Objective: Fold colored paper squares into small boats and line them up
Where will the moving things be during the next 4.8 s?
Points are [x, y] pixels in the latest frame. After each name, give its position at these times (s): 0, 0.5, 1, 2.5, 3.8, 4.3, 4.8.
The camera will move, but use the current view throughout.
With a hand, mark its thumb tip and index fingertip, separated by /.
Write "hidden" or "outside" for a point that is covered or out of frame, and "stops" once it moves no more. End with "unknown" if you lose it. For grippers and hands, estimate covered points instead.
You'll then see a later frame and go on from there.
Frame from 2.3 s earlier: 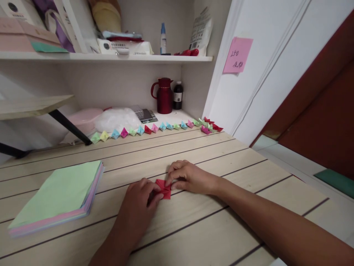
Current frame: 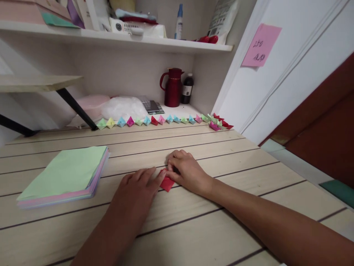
red folded paper: [166, 182] [168, 180] [166, 182] [161, 172] [158, 165] [163, 172] [163, 165]
left hand: [151, 189]/[164, 174] [146, 193]/[163, 177] [145, 194]/[161, 178] [161, 172]/[162, 177] [165, 170]/[163, 167] [159, 172]/[161, 165] [155, 170]/[157, 164]
right hand: [166, 172]/[171, 173] [178, 172]/[167, 172] [171, 182]/[168, 180] [165, 168]/[166, 164] [164, 168]/[171, 170] [167, 169]/[167, 172] [172, 165]/[170, 168]

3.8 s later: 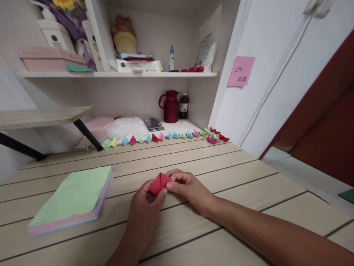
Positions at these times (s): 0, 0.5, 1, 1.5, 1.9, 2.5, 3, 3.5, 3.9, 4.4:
red folded paper: [160, 184] [165, 190] [165, 183] [168, 192] [165, 191] [165, 190] [164, 190] stops
left hand: [166, 188]/[165, 185] [161, 191]/[163, 184] [157, 189]/[159, 183] [160, 197]/[164, 201] [160, 199]/[166, 201] [158, 191]/[158, 197] [158, 193]/[157, 200] [159, 193]/[158, 200] [158, 194]/[155, 198] [159, 194]/[165, 185]
right hand: [166, 186]/[172, 189] [168, 187]/[169, 191] [173, 183]/[171, 186] [171, 191]/[167, 191] [173, 196]/[169, 195] [166, 187]/[168, 191] [167, 189]/[170, 190] stops

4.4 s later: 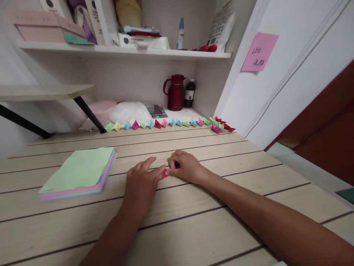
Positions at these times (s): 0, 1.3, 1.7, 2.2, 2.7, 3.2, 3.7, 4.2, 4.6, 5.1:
red folded paper: [164, 174] [158, 175] [158, 175] [154, 171] [154, 170] [162, 163] [165, 157] [161, 165] [161, 166] [161, 170]
left hand: [159, 175]/[166, 168] [154, 179]/[155, 176] [151, 175]/[151, 181] [149, 172]/[151, 171] [151, 169]/[152, 171] [147, 160]/[155, 162] [167, 169]/[159, 159] [158, 165]/[159, 170] [157, 166]/[157, 170] [159, 167]/[160, 172]
right hand: [167, 173]/[173, 170] [164, 176]/[158, 177] [156, 183]/[159, 176] [156, 174]/[158, 177] [159, 166]/[158, 171] [162, 165]/[165, 163] [166, 161]/[168, 160] [158, 170]/[162, 171] [155, 173]/[158, 175] [154, 176]/[159, 177]

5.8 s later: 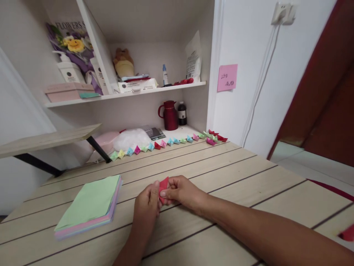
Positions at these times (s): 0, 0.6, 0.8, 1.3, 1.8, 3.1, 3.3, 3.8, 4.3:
red folded paper: [164, 189] [168, 191] [167, 189] [166, 189] [169, 193] [168, 194] [170, 195] [162, 188] [161, 188]
left hand: [160, 182]/[162, 199] [169, 187]/[165, 203] [167, 185]/[165, 203] [163, 181]/[166, 203] [167, 185]/[171, 203] [158, 182]/[166, 205] [166, 183]/[166, 202] [160, 180]/[167, 192] [159, 181]/[167, 194]
right hand: [158, 195]/[164, 196] [163, 198]/[166, 196] [164, 196]/[166, 195] [163, 188]/[165, 199] [167, 176]/[168, 197] [164, 179]/[168, 199] [164, 180]/[169, 200] [164, 182]/[158, 177] [164, 190]/[159, 188]

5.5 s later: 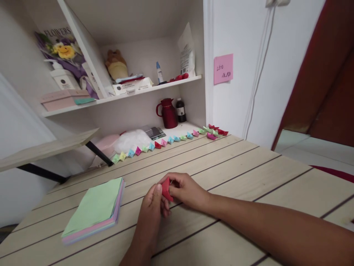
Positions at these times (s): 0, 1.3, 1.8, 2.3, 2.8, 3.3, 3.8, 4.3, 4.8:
red folded paper: [166, 189] [161, 187] [157, 185] [161, 186] [157, 185] [159, 180] [158, 181] [165, 183] [168, 185]
left hand: [165, 184]/[169, 196] [163, 186]/[160, 183] [159, 183]/[157, 180] [163, 184]/[161, 182] [158, 183]/[163, 185] [163, 184]/[163, 182] [160, 186]/[161, 191] [163, 189]/[165, 190] [166, 188]/[166, 184]
right hand: [166, 192]/[160, 191] [160, 185]/[160, 183] [161, 184]/[166, 188] [161, 185]/[168, 188] [159, 183]/[165, 190] [162, 178]/[166, 185] [159, 183]/[166, 187] [169, 180]/[166, 177] [172, 183]/[171, 185]

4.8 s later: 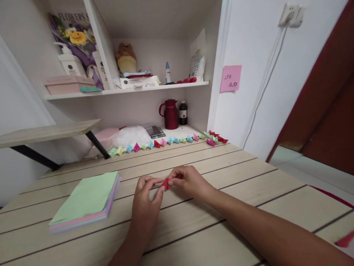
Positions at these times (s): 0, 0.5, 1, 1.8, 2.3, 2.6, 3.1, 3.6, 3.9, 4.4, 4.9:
red folded paper: [165, 184] [164, 189] [164, 190] [166, 192] [166, 189] [166, 188] [163, 189] [164, 187] [163, 187] [162, 187] [161, 190]
left hand: [164, 187]/[164, 182] [162, 188]/[164, 187] [160, 189]/[162, 190] [160, 191]/[160, 193] [161, 187]/[162, 184] [161, 186]/[162, 187] [154, 187]/[157, 187] [156, 188]/[160, 188] [156, 188]/[160, 189] [156, 188]/[159, 190] [152, 187]/[154, 189]
right hand: [169, 182]/[168, 185] [168, 188]/[168, 190] [168, 190]/[163, 190] [172, 187]/[166, 190] [169, 185]/[166, 188] [170, 185]/[166, 188] [170, 181]/[166, 182] [166, 183]/[163, 186] [165, 185]/[163, 187] [166, 185]/[163, 189] [167, 182]/[165, 185]

